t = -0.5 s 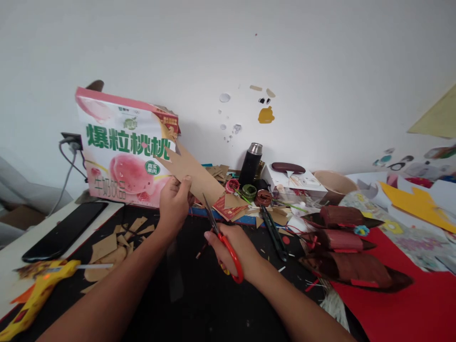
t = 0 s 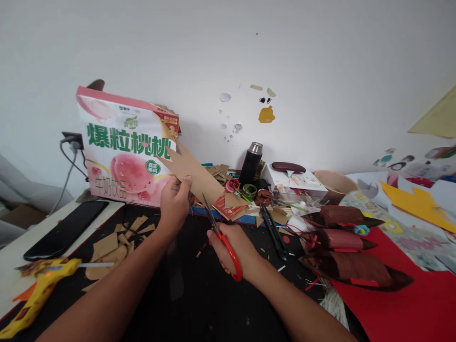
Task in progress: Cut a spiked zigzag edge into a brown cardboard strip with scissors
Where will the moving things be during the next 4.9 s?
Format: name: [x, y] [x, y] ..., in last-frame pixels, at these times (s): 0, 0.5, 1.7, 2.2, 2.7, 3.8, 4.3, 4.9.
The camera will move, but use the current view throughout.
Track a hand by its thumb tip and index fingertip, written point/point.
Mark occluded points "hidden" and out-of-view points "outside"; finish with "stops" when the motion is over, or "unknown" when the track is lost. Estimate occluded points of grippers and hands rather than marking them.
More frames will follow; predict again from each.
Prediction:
right hand: [208, 232]/[213, 245] [209, 233]/[213, 245] [197, 244]/[206, 238] [202, 235]/[210, 244] [209, 232]/[216, 246] [200, 238]/[206, 241] [199, 238]/[207, 240] [207, 230]/[217, 244]

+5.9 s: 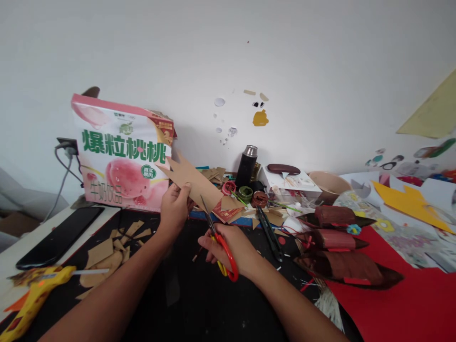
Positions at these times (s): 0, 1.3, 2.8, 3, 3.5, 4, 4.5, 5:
right hand: [197, 239]/[204, 244] [205, 235]/[210, 246] [197, 247]/[202, 246] [199, 243]/[205, 247] [202, 238]/[205, 245] [201, 240]/[204, 244] stops

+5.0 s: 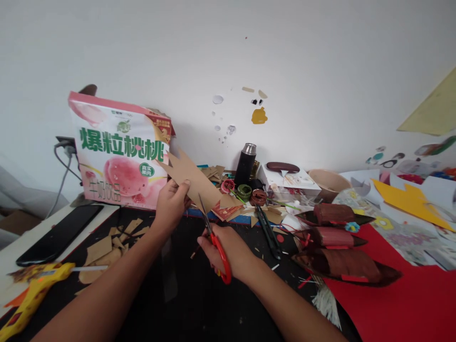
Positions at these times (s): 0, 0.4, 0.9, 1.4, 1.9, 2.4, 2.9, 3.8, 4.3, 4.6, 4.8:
right hand: [198, 241]/[200, 242] [198, 239]/[203, 244] [202, 237]/[203, 244] [195, 243]/[200, 246] [187, 255]/[199, 244] [193, 239]/[200, 244] [197, 234]/[205, 245] [203, 232]/[208, 244] stops

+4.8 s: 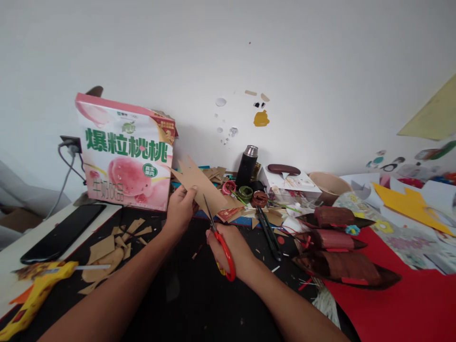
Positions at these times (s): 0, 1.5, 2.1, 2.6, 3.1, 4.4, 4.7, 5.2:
brown cardboard strip with spiked edge: [198, 184] [175, 173] [193, 184] [211, 194] [212, 193] hidden [188, 175] [194, 177]
scissors with red and yellow handles: [217, 237] [210, 239] [228, 220] [235, 215] [234, 216] [211, 240] stops
left hand: [201, 186]/[195, 190] [170, 168]/[164, 178] [191, 180]/[184, 185] [208, 187]/[202, 198] [209, 188]/[204, 197] unknown
right hand: [207, 232]/[210, 244] [201, 240]/[200, 247] [217, 210]/[216, 221] [221, 207]/[226, 217] [220, 210]/[223, 217] [191, 253]/[192, 236] [192, 246]/[195, 235] [193, 243]/[195, 236]

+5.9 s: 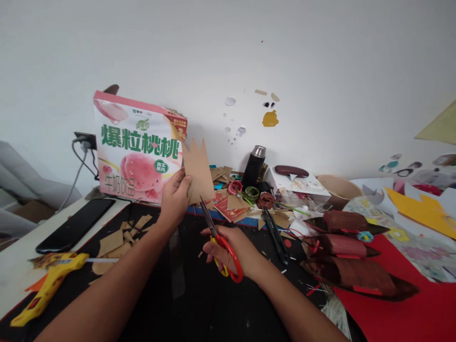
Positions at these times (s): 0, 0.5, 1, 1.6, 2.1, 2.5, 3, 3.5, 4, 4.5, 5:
right hand: [199, 246]/[200, 236] [200, 247]/[200, 234] [200, 247]/[200, 234] [199, 242]/[201, 238] [201, 240]/[207, 247] [204, 237]/[212, 248] [208, 237]/[211, 247] [200, 244]/[206, 245] [199, 244]/[204, 239] [205, 235]/[213, 246] [209, 235]/[215, 248]

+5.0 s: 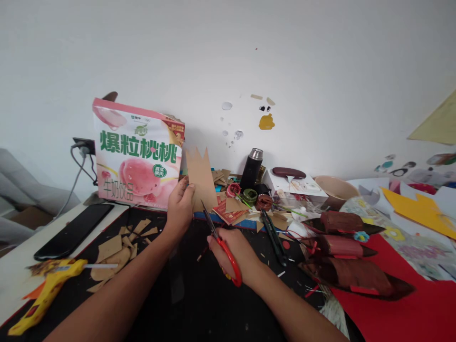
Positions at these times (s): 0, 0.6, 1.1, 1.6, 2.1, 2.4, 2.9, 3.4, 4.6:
right hand: [208, 238]/[214, 251] [199, 245]/[206, 247] [200, 242]/[206, 242] [203, 237]/[211, 245] [208, 236]/[215, 247] [209, 236]/[217, 248] [209, 237]/[215, 248] [201, 243]/[207, 245] [200, 249]/[206, 239]

